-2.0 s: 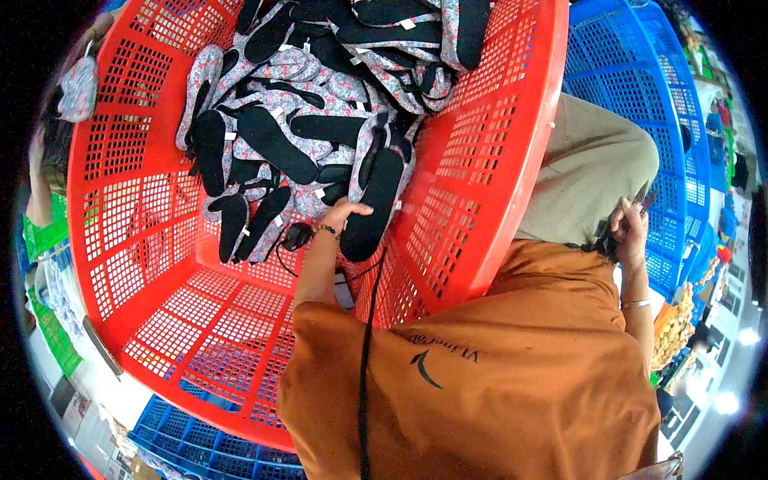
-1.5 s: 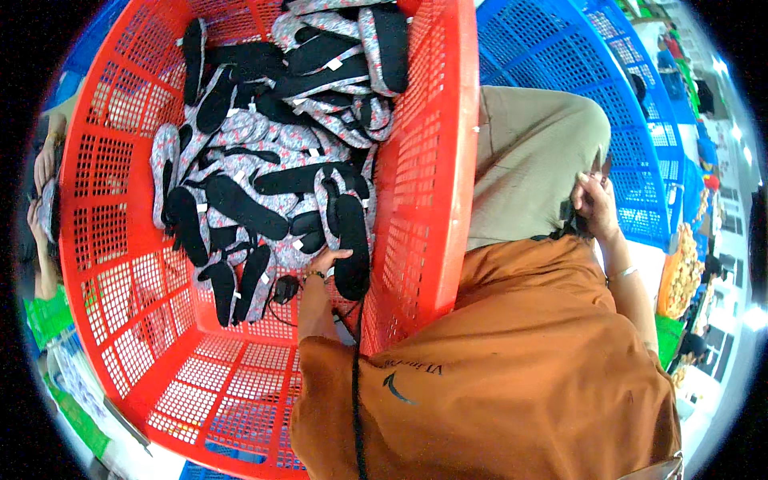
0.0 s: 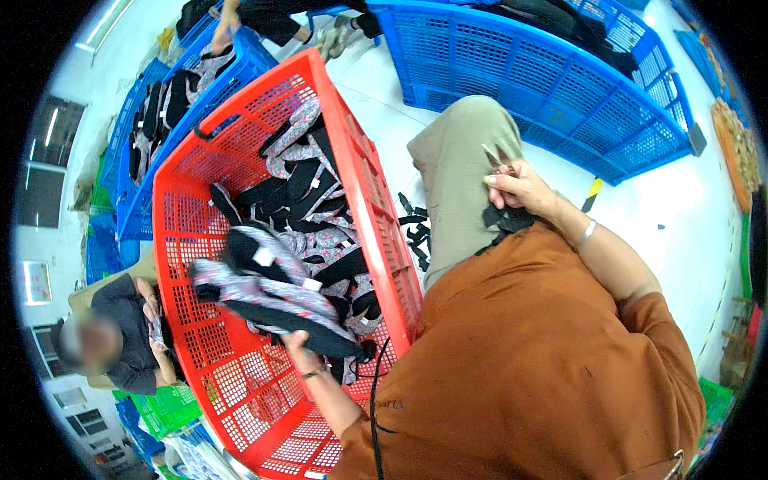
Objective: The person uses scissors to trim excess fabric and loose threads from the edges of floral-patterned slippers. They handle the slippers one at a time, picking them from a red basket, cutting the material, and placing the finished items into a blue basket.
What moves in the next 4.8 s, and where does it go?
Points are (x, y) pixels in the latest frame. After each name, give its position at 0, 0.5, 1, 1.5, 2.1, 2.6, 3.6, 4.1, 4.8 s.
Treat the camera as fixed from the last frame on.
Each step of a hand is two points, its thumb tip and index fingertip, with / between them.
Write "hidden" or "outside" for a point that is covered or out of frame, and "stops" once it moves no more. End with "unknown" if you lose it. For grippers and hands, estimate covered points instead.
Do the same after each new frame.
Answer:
red-handled thread snips: (499, 163) (558, 113) (579, 114) (599, 117) (607, 114) (575, 40) (551, 98) (541, 142) (542, 166)
floral slipper with black sole: (278, 310) (470, 210) (521, 261) (537, 258) (484, 130) (462, 81) (505, 207) (526, 200) (495, 191)
bunch of floral slippers: (264, 258) (558, 183) (555, 174) (571, 180) (583, 239) stops
left hand: (302, 333)/(292, 311) (436, 258)/(451, 221) (514, 226)/(485, 194) (534, 298)/(551, 224) (459, 162)/(473, 97) (486, 121)/(469, 57) (502, 197)/(490, 170) (498, 198)/(492, 175) (485, 209)/(494, 186)
right hand: (488, 180)/(497, 197) (560, 117)/(545, 131) (562, 143)/(547, 139) (595, 121)/(580, 128) (604, 128)/(597, 139) (560, 64)/(546, 56) (542, 143)/(535, 139) (525, 167)/(526, 158) (556, 185)/(552, 156)

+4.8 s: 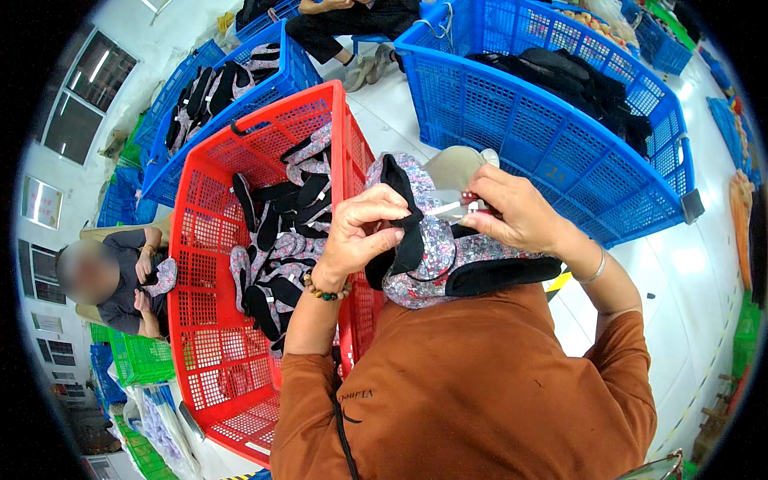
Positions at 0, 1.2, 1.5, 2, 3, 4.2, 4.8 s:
red-handled thread snips: (458, 209) (464, 229) (466, 230) (467, 231) (475, 237) (457, 225) (469, 224)
floral slipper with black sole: (410, 222) (420, 243) (421, 243) (423, 247) (424, 251) (430, 250) (430, 252)
left hand: (402, 234)/(409, 218) (428, 244)/(435, 229) (432, 247)/(441, 233) (430, 242)/(436, 235) (436, 242)/(446, 235) (425, 245)/(434, 228) (426, 242)/(434, 226)
right hand: (465, 225)/(473, 202) (473, 243)/(494, 223) (476, 247)/(499, 227) (476, 245)/(494, 221) (481, 247)/(501, 232) (464, 244)/(479, 220) (474, 241)/(496, 218)

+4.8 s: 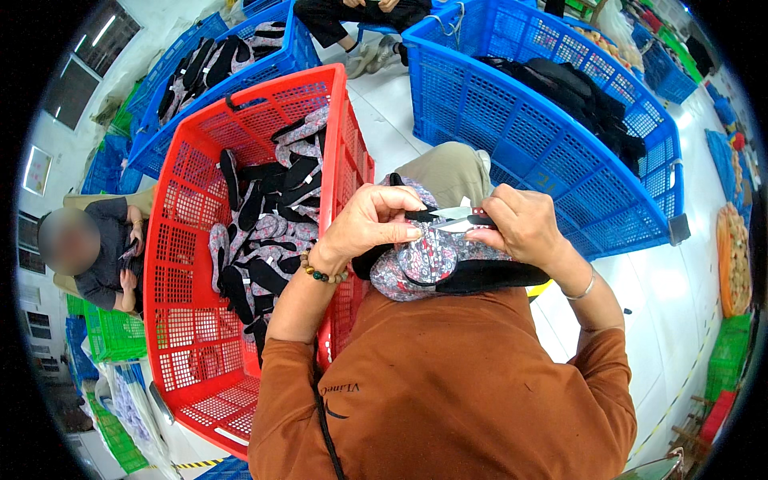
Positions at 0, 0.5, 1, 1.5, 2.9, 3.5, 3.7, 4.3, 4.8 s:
red-handled thread snips: (464, 220) (464, 217) (459, 218) (466, 231) (488, 214) (484, 213) (490, 210) (485, 203) (517, 156)
floral slipper with black sole: (422, 244) (422, 244) (424, 244) (427, 243) (450, 233) (452, 232) (455, 232) (454, 228) (430, 198)
left hand: (419, 233)/(429, 218) (419, 236)/(430, 219) (427, 235)/(437, 219) (435, 232)/(445, 216) (445, 225)/(462, 201) (450, 215)/(469, 202) (451, 216)/(470, 201) (432, 230)/(439, 206) (389, 244)/(352, 246)
right hand: (467, 237)/(492, 217) (467, 235)/(491, 215) (465, 233)/(490, 214) (474, 243)/(499, 225) (495, 229)/(525, 219) (496, 230)/(526, 222) (498, 223)/(532, 224) (485, 208)/(483, 196) (501, 158)/(510, 128)

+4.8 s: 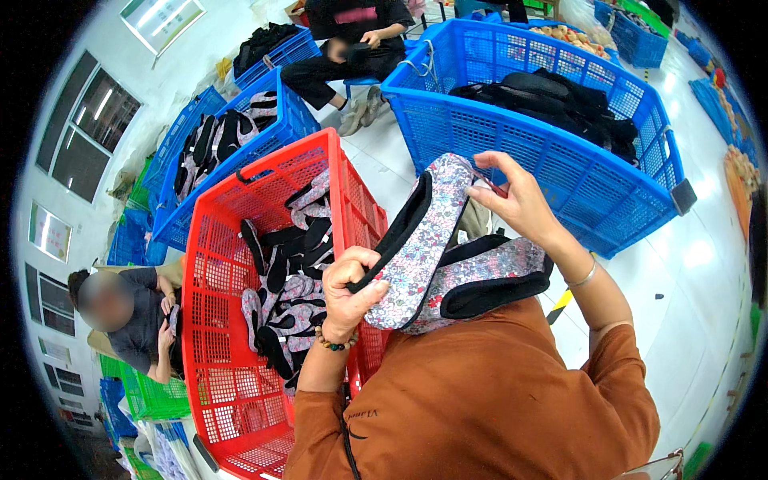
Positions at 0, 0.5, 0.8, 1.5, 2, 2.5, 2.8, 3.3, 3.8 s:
red-handled thread snips: (490, 184) (497, 149) (498, 148) (514, 151) (513, 157) (439, 210) (429, 268) (473, 190) (467, 192)
floral slipper with black sole: (418, 240) (433, 225) (426, 210) (439, 208) (423, 213) (412, 230) (426, 221) stops
left hand: (388, 286)/(359, 292) (398, 273)/(374, 279) (359, 233)/(358, 245) (400, 254)/(402, 226) (385, 258)/(388, 231) (383, 269)/(386, 245) (384, 273)/(388, 244) stops
right hand: (475, 189)/(479, 159) (483, 173)/(496, 183) (480, 174)/(494, 183) (492, 163)/(494, 172) (489, 171)/(493, 172) (461, 201)/(461, 195) (445, 268)/(444, 257) (468, 208)/(497, 190) (467, 211)/(494, 193)

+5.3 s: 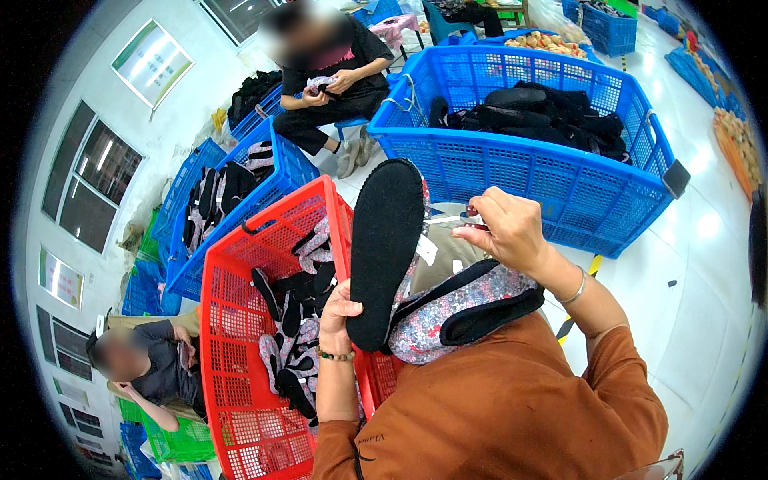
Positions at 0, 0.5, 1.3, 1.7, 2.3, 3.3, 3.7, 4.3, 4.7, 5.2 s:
red-handled thread snips: (456, 217) (470, 209) (463, 212) (458, 219) (463, 215) (476, 188) (489, 171) (422, 231) (415, 243) (402, 223)
floral slipper with black sole: (386, 252) (394, 251) (388, 254) (391, 256) (391, 257) (403, 255) (411, 255) (415, 266) (413, 273) (428, 270)
left hand: (361, 310)/(381, 277) (369, 306)/(384, 274) (360, 315)/(382, 277) (364, 314)/(385, 278) (362, 312)/(387, 281) (372, 313)/(394, 280) (382, 315)/(391, 285) (415, 281)/(419, 269) (407, 291)/(411, 279) (396, 289)/(387, 282)
right hand: (453, 235)/(478, 217) (452, 230)/(464, 202) (457, 226)/(475, 213) (451, 234)/(472, 210) (454, 233)/(473, 216) (462, 195)/(471, 205) (475, 169)/(488, 180) (428, 252)/(429, 228) (417, 262)/(421, 246) (403, 244)/(414, 249)

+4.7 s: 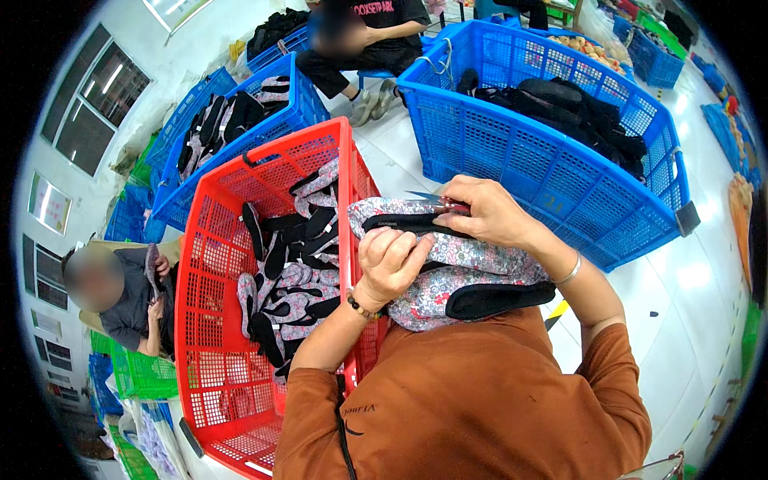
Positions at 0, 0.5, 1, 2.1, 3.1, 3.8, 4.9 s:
red-handled thread snips: (442, 202) (431, 178) (438, 159) (440, 193) (467, 181) (451, 234) (452, 230)
floral slipper with black sole: (432, 233) (448, 234) (423, 189) (400, 294) stops
left hand: (421, 251)/(429, 240) (411, 247)/(405, 238) (402, 159)/(384, 148) (406, 238)/(418, 231) (415, 238)/(421, 233) stops
right hand: (441, 223)/(446, 207) (428, 200)/(437, 208) (415, 162)/(424, 162) (434, 226)/(431, 209) (453, 206)/(455, 207) (455, 247)/(480, 237) (453, 242)/(480, 237)

